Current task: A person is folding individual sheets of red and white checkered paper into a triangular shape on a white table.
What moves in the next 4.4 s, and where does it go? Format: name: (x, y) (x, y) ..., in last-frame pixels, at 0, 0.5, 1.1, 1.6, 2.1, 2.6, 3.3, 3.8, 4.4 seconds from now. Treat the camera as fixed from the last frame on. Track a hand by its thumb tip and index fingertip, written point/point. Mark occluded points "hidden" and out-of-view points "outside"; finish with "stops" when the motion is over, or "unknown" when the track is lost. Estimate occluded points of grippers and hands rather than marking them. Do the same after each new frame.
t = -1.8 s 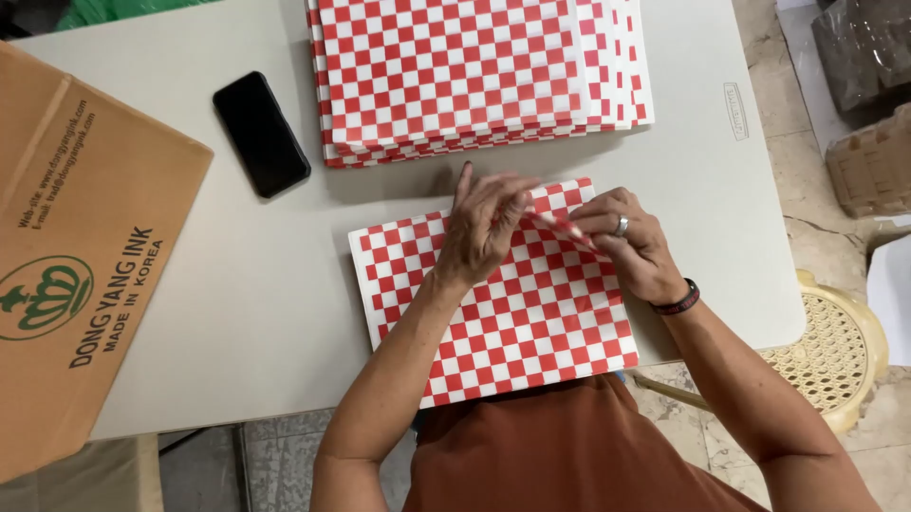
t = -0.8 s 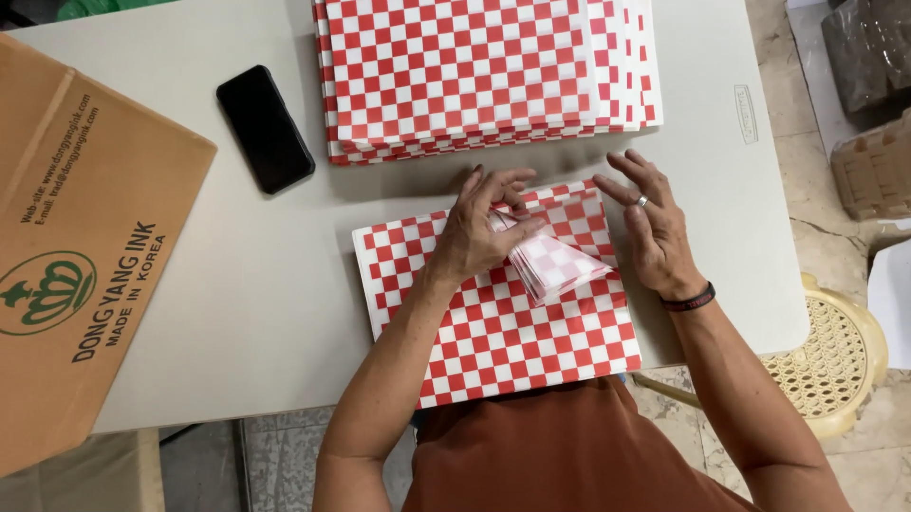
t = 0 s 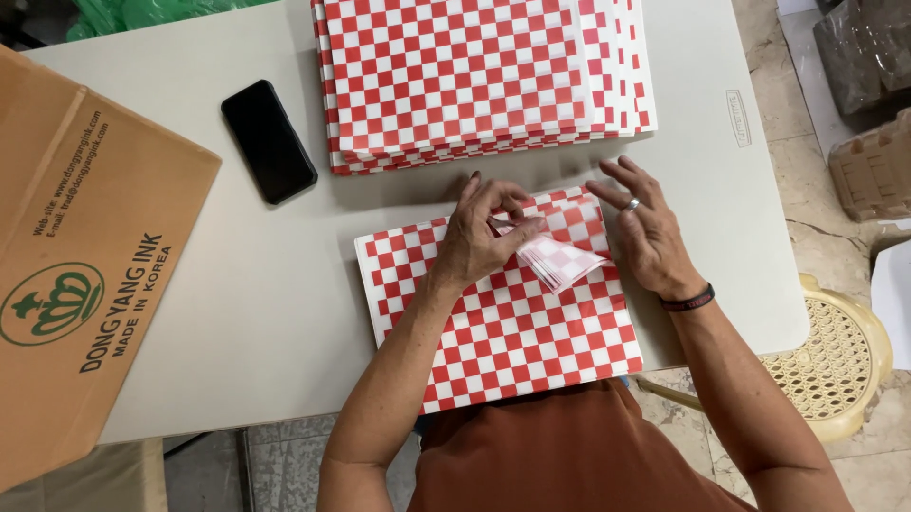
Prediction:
left hand: (545, 230)/(527, 203) (543, 222)/(521, 238) (540, 233)/(532, 210) (544, 222)/(517, 233) (533, 207)/(525, 238) (544, 224)/(519, 232) (545, 225)/(521, 236) (542, 219)/(521, 240) (545, 232)/(529, 200)
right hand: (625, 212)/(588, 185) (604, 212)/(577, 202) (633, 209)/(594, 186) (602, 215)/(571, 202) (627, 203)/(586, 196) (597, 221)/(567, 210) (601, 216)/(572, 202) (616, 207)/(582, 199) (630, 204)/(590, 185)

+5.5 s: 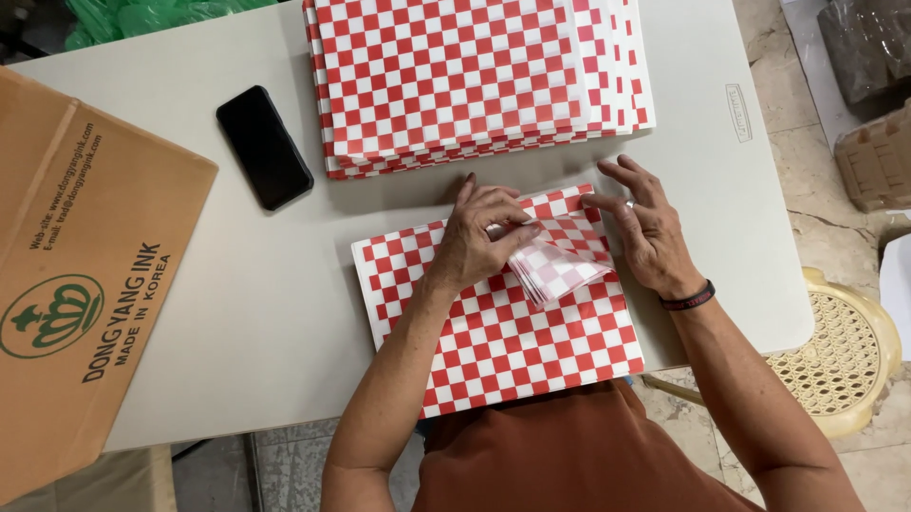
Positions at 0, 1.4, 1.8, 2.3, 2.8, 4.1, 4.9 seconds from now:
left hand: (537, 234)/(529, 228) (540, 227)/(521, 234) (534, 213)/(520, 239) stops
right hand: (622, 203)/(583, 197) (599, 214)/(568, 206) (623, 203)/(583, 195) (597, 216)/(564, 208) (614, 204)/(578, 197) (596, 218)/(565, 206) (598, 215)/(568, 204)

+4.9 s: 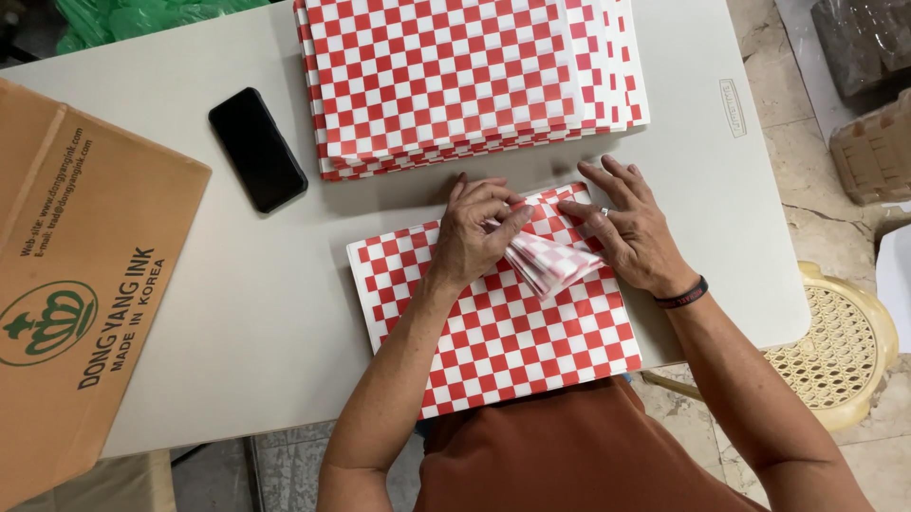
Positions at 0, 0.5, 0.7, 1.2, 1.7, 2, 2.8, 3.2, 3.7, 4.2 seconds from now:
left hand: (534, 213)/(513, 232) (523, 211)/(520, 235) (532, 214)/(513, 234) (524, 210)/(515, 234) (533, 216)/(511, 233) (533, 218)/(514, 230) (535, 217)/(512, 231) (534, 224)/(525, 199) (531, 211)/(510, 230) (531, 211)/(520, 214)
right hand: (592, 213)/(562, 203) (614, 203)/(574, 196) (600, 207)/(567, 199) (620, 200)/(578, 190) (596, 209)/(562, 200) (606, 211)/(568, 194) (591, 214)/(560, 204) (628, 198)/(580, 189) (592, 212)/(561, 205) (605, 213)/(563, 197)

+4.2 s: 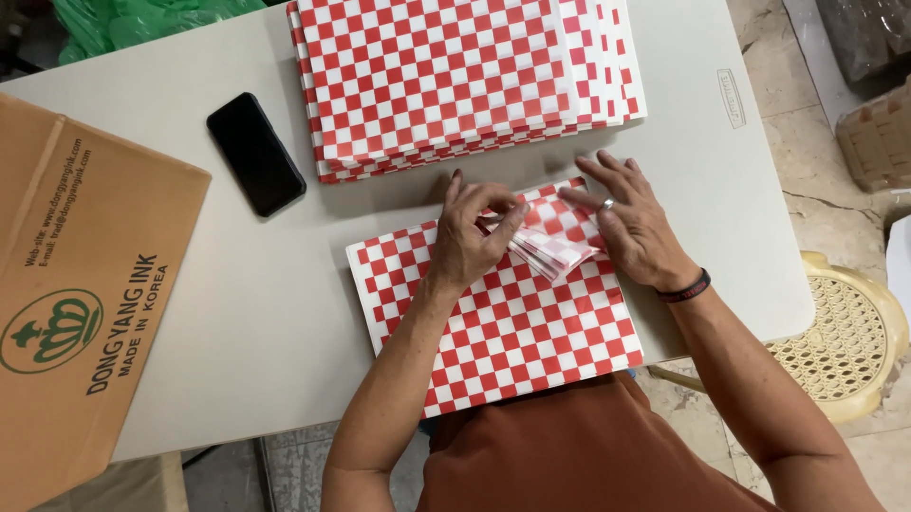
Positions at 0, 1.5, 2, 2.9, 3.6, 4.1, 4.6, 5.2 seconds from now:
left hand: (527, 209)/(517, 212) (528, 210)/(507, 230) (526, 210)/(506, 236) (525, 209)/(503, 231) (525, 211)/(512, 207) (527, 209)/(508, 227) (532, 223)/(515, 214) (540, 231)/(525, 217)
right hand: (601, 209)/(559, 194) (594, 206)/(561, 202) (609, 196)/(572, 193) (601, 201)/(564, 196) (621, 190)/(579, 186) (593, 206)/(559, 197) (565, 217)/(569, 212) (547, 211)/(575, 226)

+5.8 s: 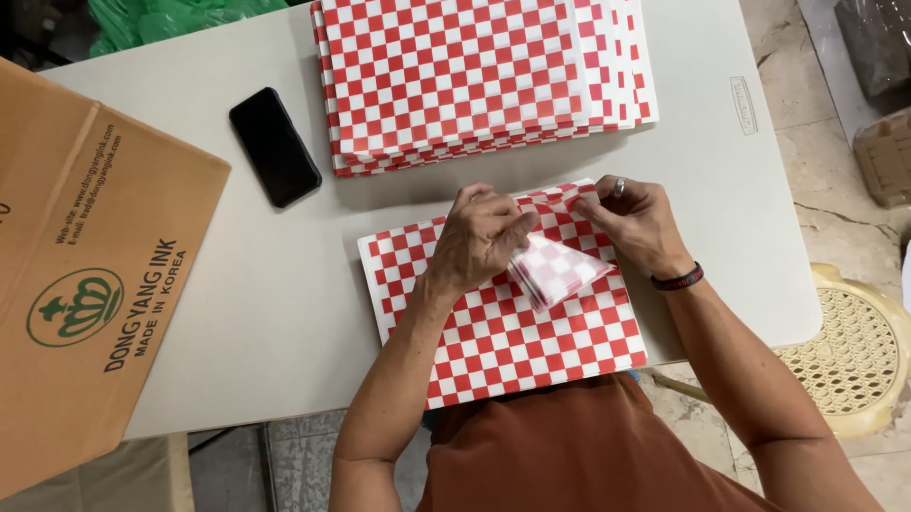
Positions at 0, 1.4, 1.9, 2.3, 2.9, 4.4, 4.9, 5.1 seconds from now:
left hand: (536, 225)/(520, 249) (547, 228)/(542, 220) (544, 236)/(538, 245) (548, 226)/(552, 216) (526, 205)/(538, 196) (540, 215)/(523, 230) (529, 207)/(526, 234) (539, 213)/(525, 231)
right hand: (571, 200)/(589, 216) (569, 213)/(585, 222) (572, 205)/(582, 216) (566, 216)/(582, 226) (585, 232)/(548, 222) (603, 215)/(567, 209) (610, 199)/(578, 191) (602, 203)/(571, 194)

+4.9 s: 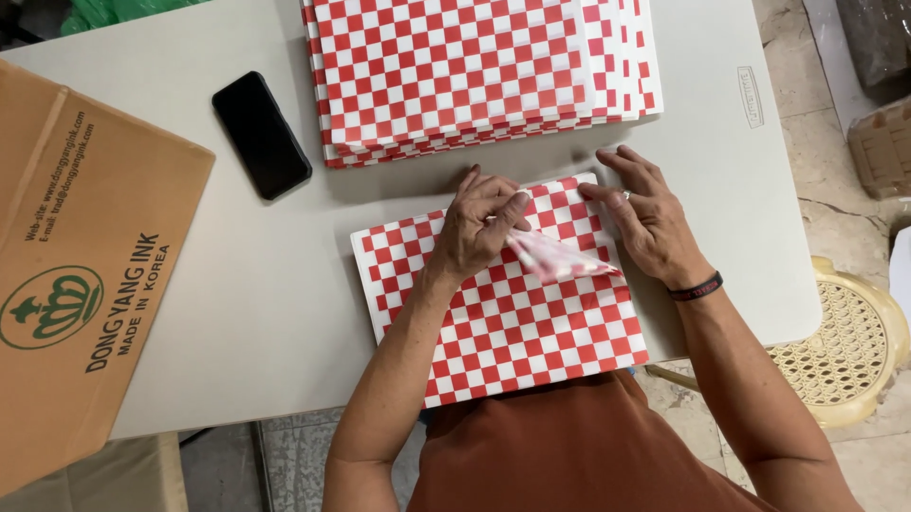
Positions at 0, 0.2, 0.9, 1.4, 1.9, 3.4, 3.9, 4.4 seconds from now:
left hand: (530, 202)/(526, 229) (540, 208)/(525, 227) (532, 205)/(524, 230) (530, 200)/(524, 226) (522, 214)/(522, 224) (547, 222)/(533, 187) (541, 209)/(522, 222) (543, 212)/(531, 194)
right hand: (614, 195)/(580, 185) (605, 198)/(573, 188) (618, 192)/(582, 186) (620, 200)/(577, 179) (633, 190)/(590, 183) (626, 191)/(584, 174) (602, 198)/(570, 189) (626, 187)/(583, 182)

